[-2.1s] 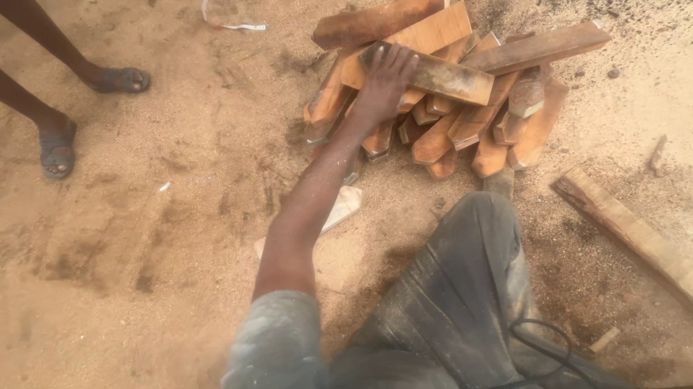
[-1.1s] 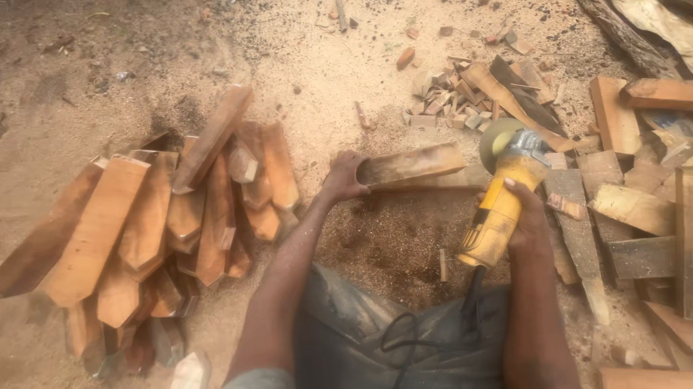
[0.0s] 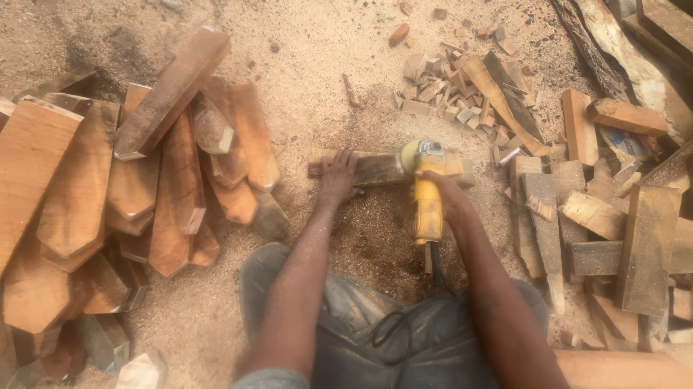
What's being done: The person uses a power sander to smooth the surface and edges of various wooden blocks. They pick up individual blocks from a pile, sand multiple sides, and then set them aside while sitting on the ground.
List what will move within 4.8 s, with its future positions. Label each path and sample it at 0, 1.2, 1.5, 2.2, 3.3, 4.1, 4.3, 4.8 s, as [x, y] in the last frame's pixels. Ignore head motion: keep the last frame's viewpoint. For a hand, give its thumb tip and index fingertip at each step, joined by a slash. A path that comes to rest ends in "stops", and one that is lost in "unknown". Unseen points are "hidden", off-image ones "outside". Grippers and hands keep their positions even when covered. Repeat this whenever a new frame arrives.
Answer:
pointed weathered wooden block: [384, 169] [392, 164] [393, 161] [395, 161] [410, 162] [402, 150] [397, 154] [396, 162]
yellow power sander: [429, 192] [437, 196] [459, 195] [453, 182] [520, 171] [471, 171] [453, 174] [426, 179]
left hand: [363, 193]/[355, 153] [365, 192]/[359, 148] [365, 190]/[358, 146] [368, 188]/[358, 146] [410, 195]/[393, 164] [369, 176]/[361, 131] [363, 183]/[352, 141] [362, 184]/[356, 151]
right hand: [417, 175]/[418, 175] [428, 182]/[428, 185] [450, 178]/[450, 181] [448, 163]/[447, 169] [524, 153]/[519, 150] [466, 151]/[466, 152] [442, 157]/[445, 156] [413, 167]/[413, 170]

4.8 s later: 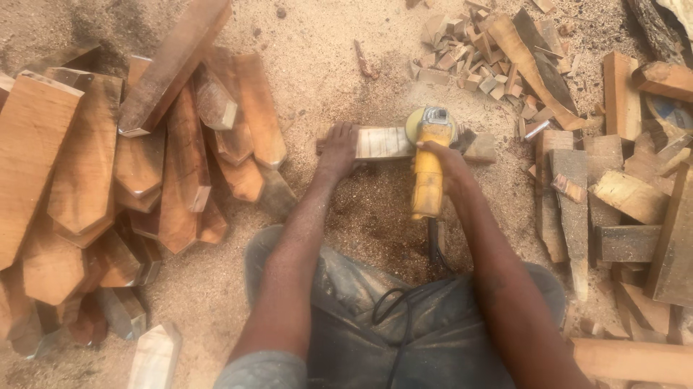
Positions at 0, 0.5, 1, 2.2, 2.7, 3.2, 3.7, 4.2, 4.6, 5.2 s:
yellow power sander: [431, 162] [444, 173] [475, 184] [440, 162] [474, 180] [515, 164] [457, 176] [384, 170] [394, 170] [460, 162]
left hand: [364, 165]/[358, 129] [364, 159]/[361, 128] [365, 164]/[362, 133] [359, 157]/[355, 126] [358, 154]/[358, 120] [376, 147]/[377, 133] [361, 157]/[355, 146] [361, 151]/[356, 135] [355, 149]/[349, 135] [354, 149]/[349, 129]
right hand: [417, 149]/[418, 152] [435, 156]/[437, 159] [466, 163]/[467, 167] [431, 142]/[430, 147] [473, 157]/[473, 163] [515, 146]/[511, 141] [448, 153]/[451, 152] [368, 156]/[375, 156] [379, 151]/[385, 151] [451, 139]/[454, 142]

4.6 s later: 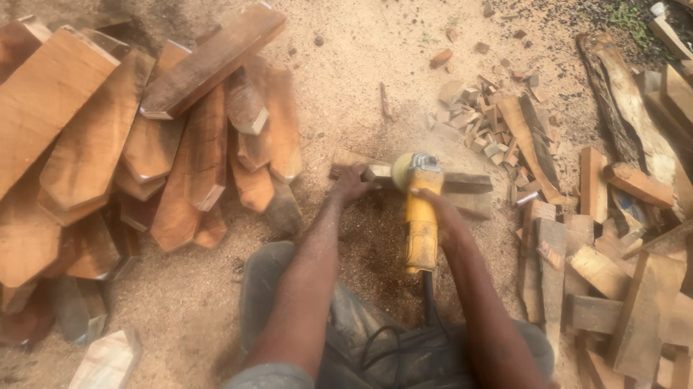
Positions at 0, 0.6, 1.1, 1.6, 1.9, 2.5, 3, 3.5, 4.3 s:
pointed weathered wooden block: [422, 178] [417, 181] [410, 183] [398, 189] [392, 185] [393, 182] stops
yellow power sander: [422, 212] [480, 215] [511, 218] [451, 215] [422, 205] [430, 202] [440, 205] [458, 214] [437, 222]
left hand: [379, 186]/[374, 172] [378, 185]/[373, 166] [370, 192]/[367, 172] [344, 171]/[337, 184] [347, 168]/[337, 180] stops
right hand: [413, 192]/[414, 193] [477, 192]/[474, 196] [519, 200]/[509, 199] [443, 199]/[442, 199] [414, 193]/[415, 195] [423, 190]/[423, 190] [433, 192]/[433, 193] [450, 197]/[449, 200] [430, 209]/[431, 211]

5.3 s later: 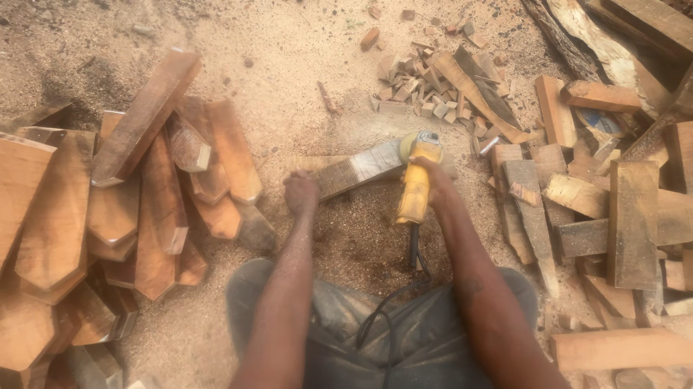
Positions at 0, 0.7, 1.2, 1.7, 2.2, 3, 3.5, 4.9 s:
pointed weathered wooden block: [355, 170] [365, 183] [368, 179] [371, 173] [354, 174] stops
yellow power sander: [417, 178] [479, 169] [469, 172] [435, 188] [385, 192] [406, 192] [392, 211] [413, 202]
left hand: [299, 168]/[302, 182] [350, 204]/[367, 173] [383, 201]/[369, 170] [344, 201]/[323, 151] [326, 200]/[312, 163] stops
right hand: [408, 161]/[407, 167] [474, 153]/[471, 151] [466, 155]/[462, 156] [425, 171]/[428, 172] [372, 180]/[376, 178] [393, 179]/[393, 183] [378, 199]/[382, 201] [399, 186]/[401, 189]

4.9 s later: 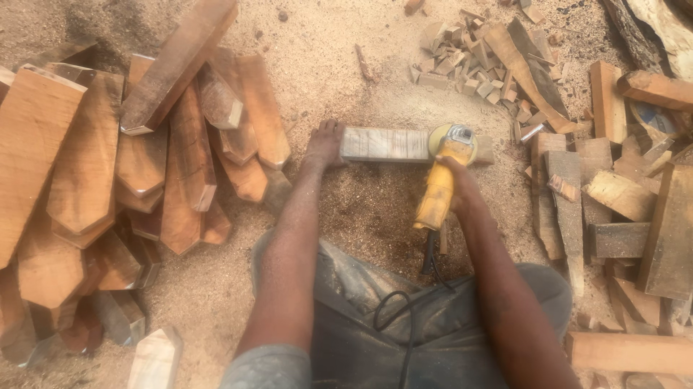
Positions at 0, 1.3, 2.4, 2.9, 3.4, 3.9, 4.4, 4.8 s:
pointed weathered wooden block: [388, 145] [386, 141] [378, 140] [386, 137] [405, 120] [402, 141] [401, 132] [411, 127]
yellow power sander: [444, 177] [443, 197] [437, 177] [459, 180] [502, 153] [487, 170] [411, 163] [386, 156]
left hand: [349, 169]/[341, 126] [345, 162]/[342, 125] [343, 163]/[334, 122] [353, 164]/[345, 119] [373, 159]/[367, 115] [356, 144]/[355, 131] [354, 142]/[351, 128] [356, 143]/[353, 125]
right hand: [432, 160]/[433, 164] [436, 177]/[435, 180] [431, 157]/[430, 161] [455, 161]/[459, 162] [503, 140]/[491, 131] [481, 154]/[476, 149] [399, 147]/[399, 149] [371, 139]/[374, 143]

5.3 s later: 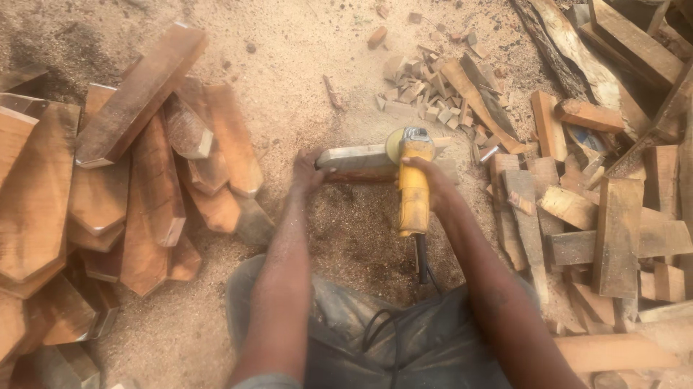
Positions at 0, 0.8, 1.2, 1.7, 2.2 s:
yellow power sander: [414, 180] [472, 186] [437, 177] [454, 175] [482, 186]
right hand: [403, 162]/[403, 165] [468, 166]/[465, 167] [430, 158]/[426, 162] [447, 154]/[443, 158] [481, 166]/[476, 164]

